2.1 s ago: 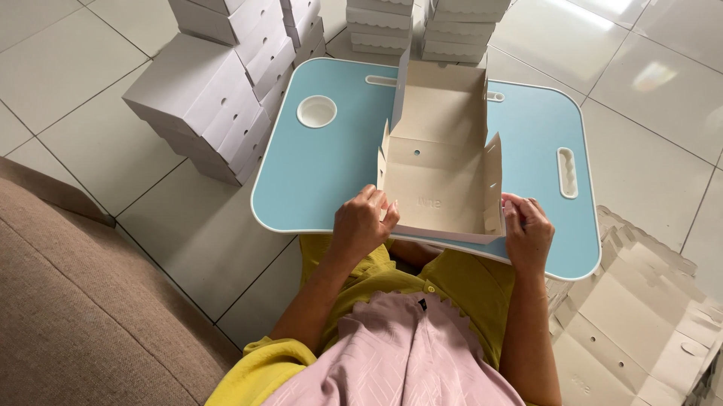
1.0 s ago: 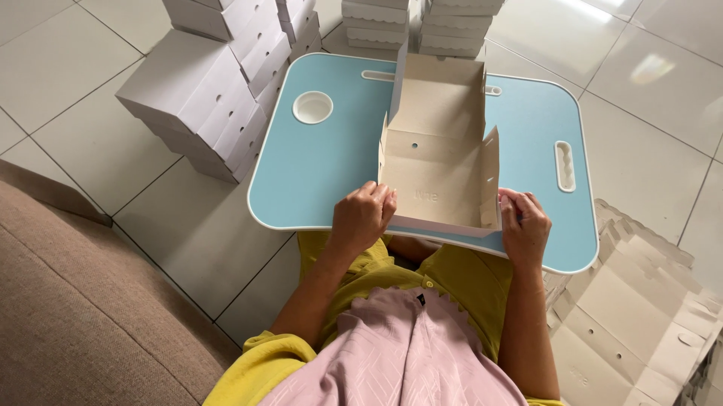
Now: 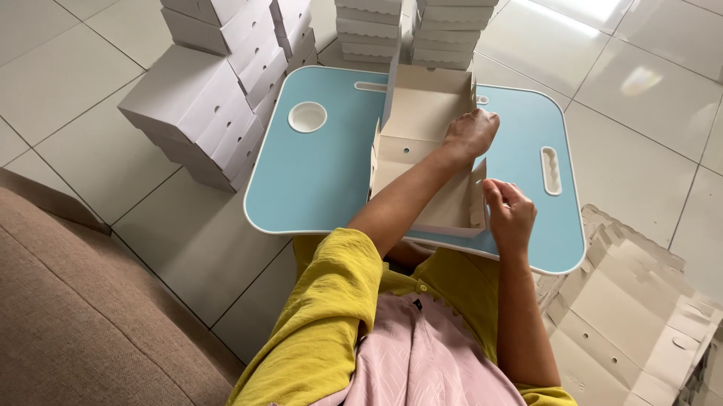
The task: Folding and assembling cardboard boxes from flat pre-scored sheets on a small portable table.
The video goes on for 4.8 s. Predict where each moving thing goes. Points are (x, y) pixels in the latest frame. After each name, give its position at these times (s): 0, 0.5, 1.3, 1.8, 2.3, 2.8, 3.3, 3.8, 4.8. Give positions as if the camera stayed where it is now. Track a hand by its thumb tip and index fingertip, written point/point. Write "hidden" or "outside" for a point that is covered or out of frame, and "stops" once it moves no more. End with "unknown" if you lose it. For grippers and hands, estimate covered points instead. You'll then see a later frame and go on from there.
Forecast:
left hand: (486, 132)/(483, 134) (491, 132)/(496, 134) (477, 171)/(478, 150) (470, 178)/(471, 162) (466, 174)/(470, 164) (476, 178)/(470, 168) (475, 178)/(471, 168) (473, 178)/(471, 174) (475, 178)/(477, 167)
right hand: (486, 182)/(486, 181) (496, 185)/(497, 170) (491, 178)/(490, 169) (491, 182)/(494, 165) (491, 182)/(496, 164) (478, 176)/(489, 164) (477, 180)/(486, 167) (480, 177)/(490, 166) (485, 174)/(497, 165)

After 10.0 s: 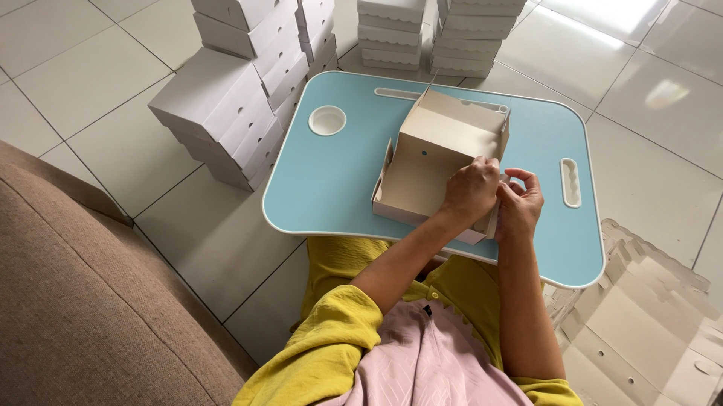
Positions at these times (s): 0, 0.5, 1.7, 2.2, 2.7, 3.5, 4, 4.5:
white cardboard box with hinged lid and brown interior: (441, 161) (441, 161) (443, 160) (443, 165) (459, 174) (469, 187) stops
left hand: (498, 182)/(490, 173) (495, 182)/(491, 175) (496, 181)/(503, 164) (381, 157)/(378, 143) (399, 175)/(398, 161) (411, 202)/(410, 196) stops
right hand: (497, 183)/(509, 171) (497, 181)/(509, 172) (495, 174)/(497, 172) (496, 179)/(499, 172) (489, 180)/(485, 160) (435, 199)/(426, 189) (437, 213)/(434, 188) (437, 213)/(434, 188)

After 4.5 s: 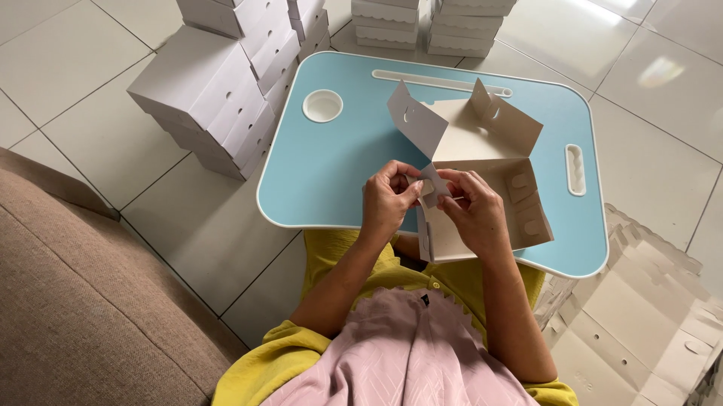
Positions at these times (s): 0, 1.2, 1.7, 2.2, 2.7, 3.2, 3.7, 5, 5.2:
white cardboard box with hinged lid and brown interior: (473, 170) (472, 169) (468, 169) (470, 172) (470, 171) (462, 165) (470, 186) (448, 196) (445, 195)
left hand: (419, 185)/(417, 177) (418, 175)/(410, 162) (418, 174)/(411, 163) (408, 167)/(400, 154) (401, 147)/(401, 126) (412, 146)/(408, 113) (417, 158)/(420, 139) (485, 224)/(495, 214) (478, 269)/(490, 213)
right hand: (442, 199)/(438, 173) (430, 199)/(426, 171) (417, 199)/(417, 179) (431, 189)/(426, 160) (552, 181)/(554, 165) (526, 185)/(520, 172) (535, 200)/(560, 154) (486, 226)/(538, 187) (484, 227)/(532, 187)

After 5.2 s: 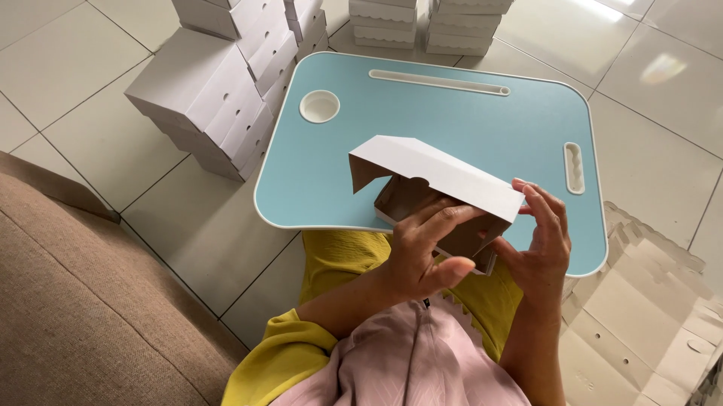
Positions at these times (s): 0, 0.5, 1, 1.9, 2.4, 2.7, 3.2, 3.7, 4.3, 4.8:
white cardboard box with hinged lid and brown interior: (441, 196) (436, 195) (429, 191) (437, 174) (441, 177) (442, 177) (441, 177) (438, 174) stops
left hand: (474, 271)/(486, 214) (491, 265)/(479, 221) (479, 234)/(475, 226) (500, 204)/(503, 202) (507, 216)/(512, 207) (501, 217)/(506, 211) (501, 215)/(505, 211) (502, 215)/(500, 207) (501, 211)/(505, 204) (497, 210)/(502, 202)
right hand: (481, 228)/(529, 188) (470, 233)/(512, 193) (470, 237)/(510, 196) (513, 209)/(516, 205) (506, 204)/(518, 205) (509, 206)/(519, 207) (510, 210)/(519, 208) (505, 208)/(514, 207) (505, 210)/(509, 207) (512, 215)/(524, 210)

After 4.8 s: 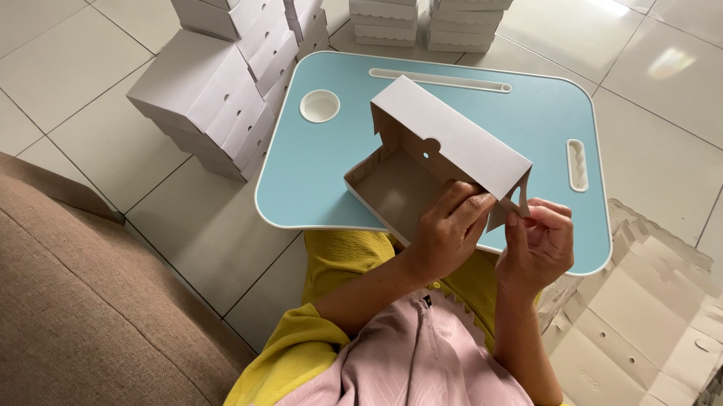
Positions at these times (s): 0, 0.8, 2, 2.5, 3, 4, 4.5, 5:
white cardboard box with hinged lid and brown interior: (435, 166) (438, 168) (472, 185) (480, 192) (502, 212) (497, 182) (500, 185) (498, 173)
left hand: (495, 207)/(500, 199) (493, 216)/(506, 198) (425, 178)/(412, 124) (447, 183)/(415, 145) (464, 225)/(441, 168) (447, 199)/(427, 179) (429, 180)/(425, 167) (432, 179)/(426, 170)
right hand: (511, 211)/(523, 206) (494, 207)/(512, 198) (546, 180)/(562, 174) (460, 222)/(480, 203) (434, 227)/(450, 209) (439, 193)/(444, 195) (441, 184)/(444, 186) (445, 174)/(447, 181)

